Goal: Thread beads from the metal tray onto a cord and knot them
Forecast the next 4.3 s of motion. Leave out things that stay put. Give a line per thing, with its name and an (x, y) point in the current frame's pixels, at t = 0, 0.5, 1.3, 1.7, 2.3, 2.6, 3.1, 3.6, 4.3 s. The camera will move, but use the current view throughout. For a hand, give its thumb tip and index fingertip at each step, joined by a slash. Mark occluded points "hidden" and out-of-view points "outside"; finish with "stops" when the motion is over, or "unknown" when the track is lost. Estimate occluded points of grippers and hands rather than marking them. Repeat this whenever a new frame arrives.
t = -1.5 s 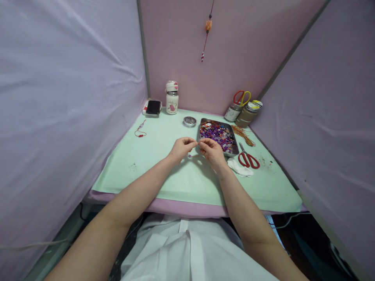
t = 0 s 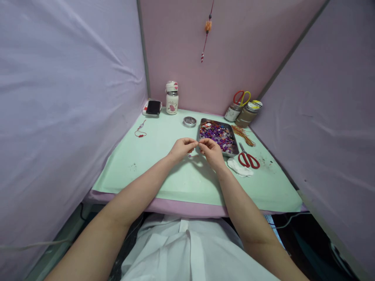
left hand: (200, 143)/(198, 146) (199, 143)/(195, 146) (199, 144)/(195, 148) (193, 142)/(192, 143) (183, 148)/(186, 147) (194, 150)/(197, 149) (194, 140)/(194, 140) (198, 148)/(198, 148) (198, 147)/(197, 147)
right hand: (199, 144)/(200, 143) (197, 145)/(198, 144) (200, 146)/(200, 148) (207, 142)/(207, 144) (212, 140)/(211, 143) (214, 140)/(213, 142) (206, 142)/(204, 138) (200, 144)/(197, 146) (199, 143)/(198, 144)

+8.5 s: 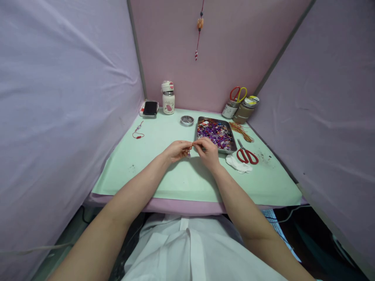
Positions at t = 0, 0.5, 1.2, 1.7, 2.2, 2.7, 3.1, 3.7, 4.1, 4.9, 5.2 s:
thin cord with beads: (189, 152) (189, 151) (189, 154) (189, 154) (188, 153) (189, 154) (188, 154) (190, 153) (189, 152) (187, 151) (193, 144)
right hand: (195, 144)/(193, 146) (197, 146)/(198, 145) (198, 140)/(199, 142) (198, 139)/(199, 142) (188, 149)/(192, 153) (198, 140)/(199, 143) (196, 141)/(198, 142) (197, 140)/(198, 142) (200, 138)/(198, 141) (197, 143)/(197, 145) (197, 144)/(198, 146)

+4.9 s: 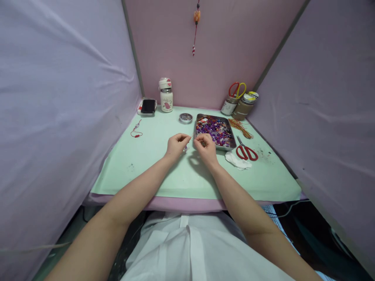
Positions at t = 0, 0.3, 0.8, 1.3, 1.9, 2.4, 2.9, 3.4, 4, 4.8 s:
thin cord with beads: (186, 148) (191, 142) (187, 145) (186, 146) (190, 150) (191, 152) (188, 148) (189, 149) (189, 150) (191, 153)
left hand: (191, 138)/(190, 140) (190, 139)/(191, 141) (193, 141)/(194, 144) (194, 142)/(195, 145) (197, 142)/(196, 144) (199, 142)/(198, 145) (195, 139)/(194, 140) (195, 139)/(194, 140) (197, 142)/(195, 144) (198, 144)/(196, 147)
right hand: (195, 140)/(196, 143) (196, 141)/(196, 144) (196, 140)/(197, 143) (196, 138)/(200, 139) (201, 137)/(203, 135) (200, 138)/(201, 135) (197, 140)/(200, 137) (201, 137)/(203, 134) (196, 140)/(199, 137) (197, 139)/(199, 136)

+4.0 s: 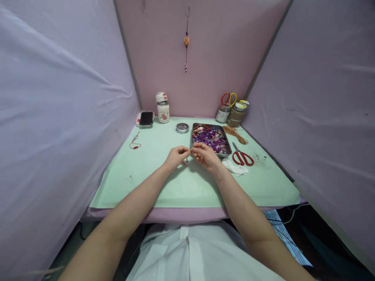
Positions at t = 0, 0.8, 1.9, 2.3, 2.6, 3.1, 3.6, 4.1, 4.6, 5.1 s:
left hand: (193, 151)/(191, 153) (194, 153)/(192, 156) (190, 150)/(189, 152) (189, 148)/(188, 151) (187, 147)/(185, 149) (188, 149)/(184, 149) (188, 150)/(184, 149) (192, 150)/(185, 147) (191, 154)/(187, 148) (189, 159)/(187, 141)
right hand: (192, 149)/(195, 146) (192, 148)/(195, 145) (190, 148)/(193, 151) (191, 147)/(193, 149) (191, 146)/(193, 149) (192, 147)/(195, 149) (192, 148)/(195, 150) (192, 148)/(195, 149) (194, 148)/(197, 147) (187, 153)/(186, 153)

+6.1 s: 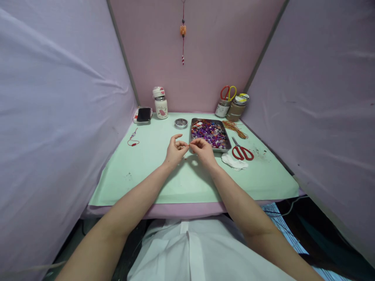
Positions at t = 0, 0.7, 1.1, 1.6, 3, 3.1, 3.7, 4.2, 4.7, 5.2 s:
thin cord with beads: (187, 151) (187, 153) (186, 154) (185, 154) (186, 153) (186, 154) (184, 156) (185, 158) stops
left hand: (190, 147)/(182, 136) (191, 148)/(186, 137) (191, 147)/(187, 137) (188, 144)/(184, 136) (189, 145)/(184, 138) (189, 145)/(185, 139) (188, 143)/(182, 137) (187, 142)/(182, 140) (192, 146)/(186, 143) (191, 146)/(186, 142)

